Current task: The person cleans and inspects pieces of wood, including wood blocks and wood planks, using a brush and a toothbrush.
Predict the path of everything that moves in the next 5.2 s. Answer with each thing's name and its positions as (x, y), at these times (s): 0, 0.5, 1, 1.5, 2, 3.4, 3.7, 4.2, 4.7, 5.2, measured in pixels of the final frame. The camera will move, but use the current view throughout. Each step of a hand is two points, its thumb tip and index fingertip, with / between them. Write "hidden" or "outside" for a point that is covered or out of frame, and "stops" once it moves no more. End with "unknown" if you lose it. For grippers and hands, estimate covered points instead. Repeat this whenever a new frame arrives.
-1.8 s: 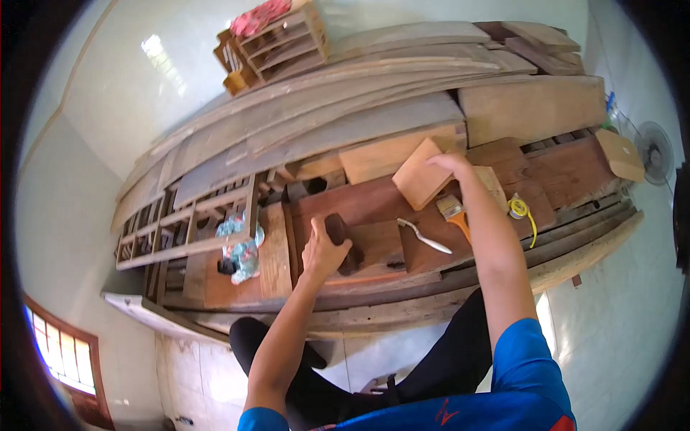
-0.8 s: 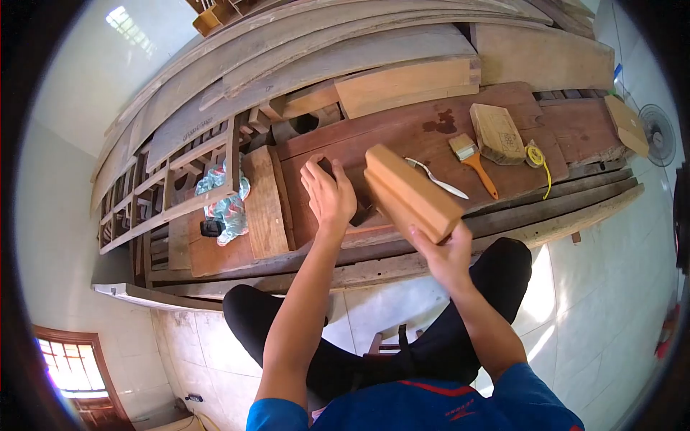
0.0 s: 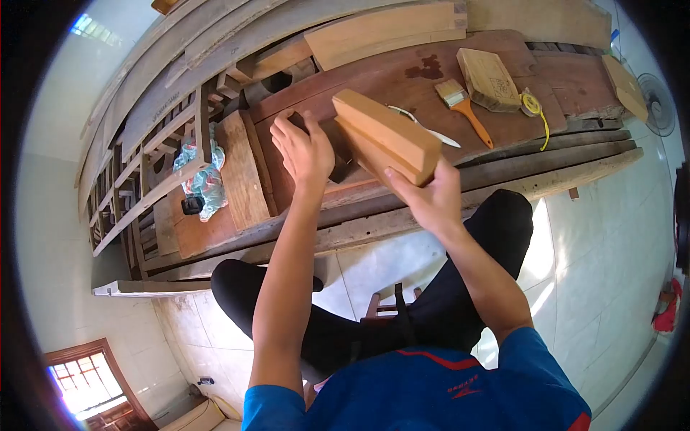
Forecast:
light stepped wood block: (385, 138) (370, 129) (413, 120) (408, 123) (410, 122) (407, 120) (409, 121) (426, 58) (429, 71) (423, 79)
dark brown wood block: (320, 145) (323, 145) (305, 168) (312, 166) stops
tiny metal nail: hidden hidden hidden (335, 154) hidden (283, 171) (270, 170) hidden hidden hidden
left hand: (309, 114)/(292, 113) (311, 114)/(291, 113) (277, 162)/(255, 162) (307, 178)/(289, 169) (333, 161)/(331, 153) (282, 172)/(289, 164) (268, 171)/(272, 162) (259, 174)/(253, 163) (253, 174)/(245, 162) (275, 176)/(262, 163)
right hand: (390, 169)/(402, 147) (383, 146)/(395, 123) (431, 130)/(437, 122) (421, 137)/(430, 126) (422, 135)/(431, 125) (422, 128)/(437, 118) (428, 127)/(440, 118) (446, 49)/(440, 53) (461, 67)/(459, 70) (449, 72)/(455, 77)

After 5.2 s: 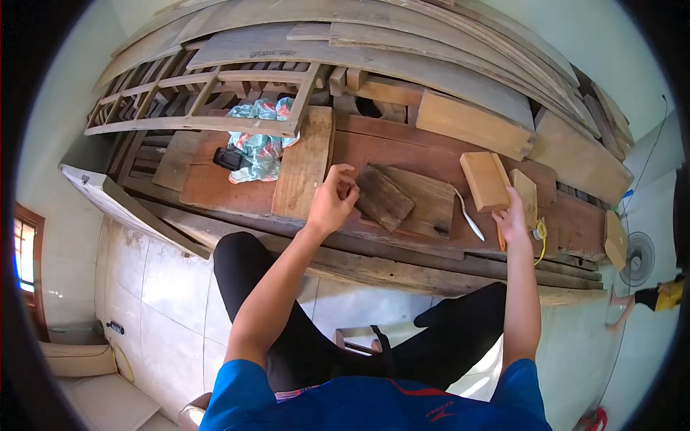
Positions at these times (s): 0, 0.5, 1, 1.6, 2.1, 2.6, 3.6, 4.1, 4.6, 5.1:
white toothbrush: (467, 215) (467, 215) (469, 200) (439, 204) (431, 197) (412, 214) (460, 190) (465, 200) (478, 210) (478, 210)
tiny metal nail: hidden hidden hidden hidden hidden hidden hidden hidden (382, 209) (397, 225)
left hand: (355, 189)/(351, 171) (355, 195)/(352, 183) (343, 186)/(341, 181) (356, 193)/(356, 190) (355, 193)/(355, 190) (357, 195)/(358, 192) (351, 185)/(350, 180) (349, 183)/(349, 179) (376, 209)/(382, 206) (389, 228)/(390, 223)
right hand: (508, 186)/(504, 189) (488, 219)/(494, 215) (469, 218)/(476, 214) (443, 219)/(446, 222) (447, 209)/(450, 214) (436, 214)/(440, 219) (464, 199)/(467, 198) (468, 209)/(470, 208) (439, 219)/(442, 212) (405, 237)/(412, 232)

